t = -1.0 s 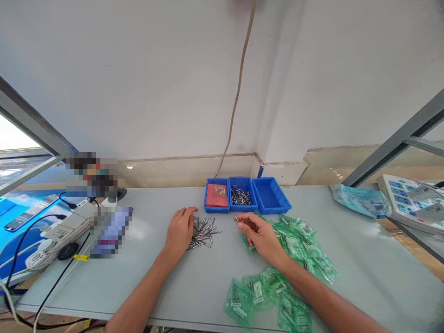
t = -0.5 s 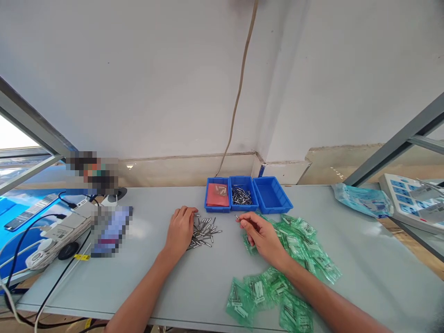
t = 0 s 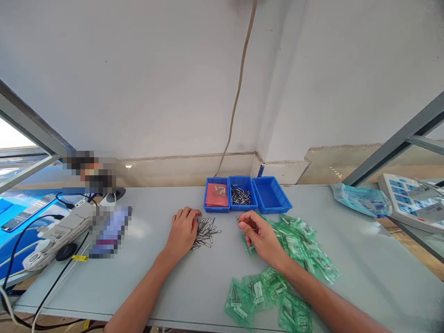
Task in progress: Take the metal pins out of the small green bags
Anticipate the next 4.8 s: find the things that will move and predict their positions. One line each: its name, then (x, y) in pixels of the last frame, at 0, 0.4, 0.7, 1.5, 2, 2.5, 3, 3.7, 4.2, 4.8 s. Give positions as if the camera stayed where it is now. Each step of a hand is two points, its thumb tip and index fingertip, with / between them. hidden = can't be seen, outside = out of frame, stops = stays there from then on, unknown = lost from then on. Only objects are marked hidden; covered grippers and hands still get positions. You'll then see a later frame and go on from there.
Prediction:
bunch of metal pins: (204, 231) (206, 231) (207, 229) (201, 235) (210, 234) stops
single metal pin: (239, 220) (238, 219) (239, 219) (239, 219) (240, 217) (239, 218) (239, 219) (244, 213) (220, 233) (221, 234)
left hand: (194, 218)/(201, 216) (210, 224)/(210, 221) (215, 231)/(213, 223) (199, 262)/(195, 226) (222, 247)/(219, 223) (217, 233)/(220, 230) (217, 235)/(222, 230) (215, 234)/(219, 233) (214, 234)/(218, 229) (216, 235)/(219, 234)
right hand: (241, 221)/(241, 224) (242, 219)/(241, 222) (242, 219)/(241, 221) (242, 220)/(240, 222) (243, 219)/(241, 220) (241, 220)/(240, 222) (243, 220)/(241, 222) (247, 210)/(243, 215) (228, 244)/(219, 240) (230, 240)/(221, 237)

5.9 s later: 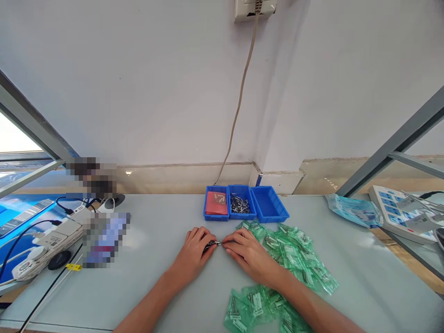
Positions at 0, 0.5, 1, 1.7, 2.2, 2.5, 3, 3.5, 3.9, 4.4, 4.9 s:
single metal pin: (220, 243) (226, 236) (224, 234) (228, 239) (230, 240) (234, 230) (236, 228) stops
right hand: (230, 250)/(221, 249) (231, 246)/(226, 247) (233, 243)/(226, 239) (236, 240)/(228, 242) (238, 238)/(231, 240) (241, 231)/(239, 238) (241, 230)/(241, 233) (239, 229)/(237, 234) (241, 228)/(238, 231) (237, 232)/(238, 230) (241, 228)/(235, 234)

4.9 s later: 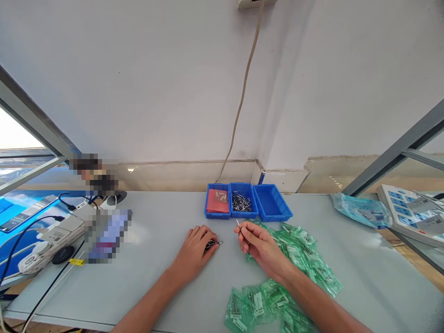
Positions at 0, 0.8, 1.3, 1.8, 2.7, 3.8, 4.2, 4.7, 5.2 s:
bunch of metal pins: (211, 244) (212, 244) (212, 241) (211, 243) (210, 242) (212, 239) (216, 235) stops
single metal pin: (238, 224) (232, 232) (238, 223) (237, 226) (221, 243) (221, 241) (224, 236) (225, 233) (227, 232)
left hand: (217, 243)/(216, 243) (218, 243)/(216, 244) (217, 242)/(216, 244) (217, 242)/(216, 243) (217, 243)/(216, 240) (219, 239)/(219, 237) (222, 236)/(221, 235) stops
right hand: (243, 227)/(237, 233) (237, 235)/(235, 236) (241, 228)/(237, 233) (241, 228)/(242, 231) (231, 250)/(221, 252) (235, 243)/(222, 247) (230, 235)/(227, 237) (230, 234)/(228, 235) (235, 230)/(235, 233)

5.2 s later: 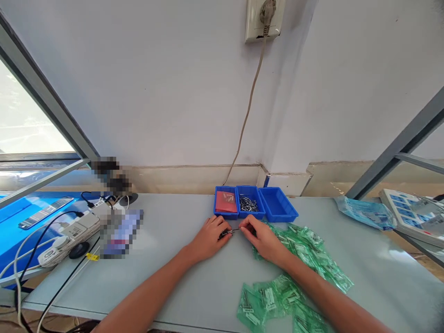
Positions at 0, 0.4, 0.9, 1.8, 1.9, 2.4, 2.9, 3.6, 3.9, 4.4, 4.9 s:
single metal pin: (236, 229) (249, 222) (249, 214) (245, 219) (243, 223) (245, 217) (243, 222) (245, 218) stops
right hand: (243, 227)/(243, 231) (251, 216)/(251, 219) (252, 216)/(246, 212) (246, 221)/(245, 222) (244, 225)/(245, 225) (248, 218)/(245, 223) (247, 222)/(247, 225) (248, 220)/(245, 224) (249, 220)/(245, 222) (245, 223)/(245, 224) (247, 219)/(244, 222)

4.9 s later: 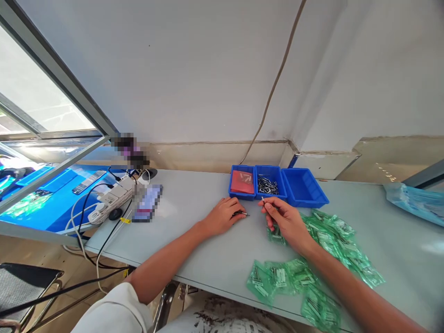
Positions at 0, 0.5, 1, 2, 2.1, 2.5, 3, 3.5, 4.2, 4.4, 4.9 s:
single metal pin: (263, 201) (258, 204) (265, 201) (247, 214) (248, 213) (262, 207) (271, 196) (265, 197) stops
right hand: (264, 203)/(260, 205) (261, 207)/(262, 207) (267, 198)/(266, 207) (251, 214)/(250, 218) (254, 212)/(251, 215) (265, 207)/(271, 213) (272, 197)/(270, 201) (266, 201)/(261, 197) (268, 201)/(264, 201) stops

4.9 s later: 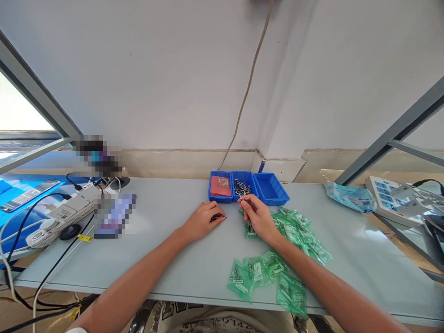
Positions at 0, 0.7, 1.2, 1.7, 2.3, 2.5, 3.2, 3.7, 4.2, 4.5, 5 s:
single metal pin: (240, 200) (240, 200) (238, 201) (238, 199) (240, 199) (237, 201) (243, 198) (228, 218) (239, 208) (244, 199) (242, 201)
right hand: (242, 201)/(240, 202) (242, 201)/(240, 203) (240, 201)/(238, 205) (239, 201)/(237, 203) (241, 202)/(240, 203) (240, 204)/(240, 204) (244, 200)/(244, 204) (231, 217)/(230, 215) (238, 205)/(243, 211) (245, 198)/(247, 201) (244, 201)/(240, 195)

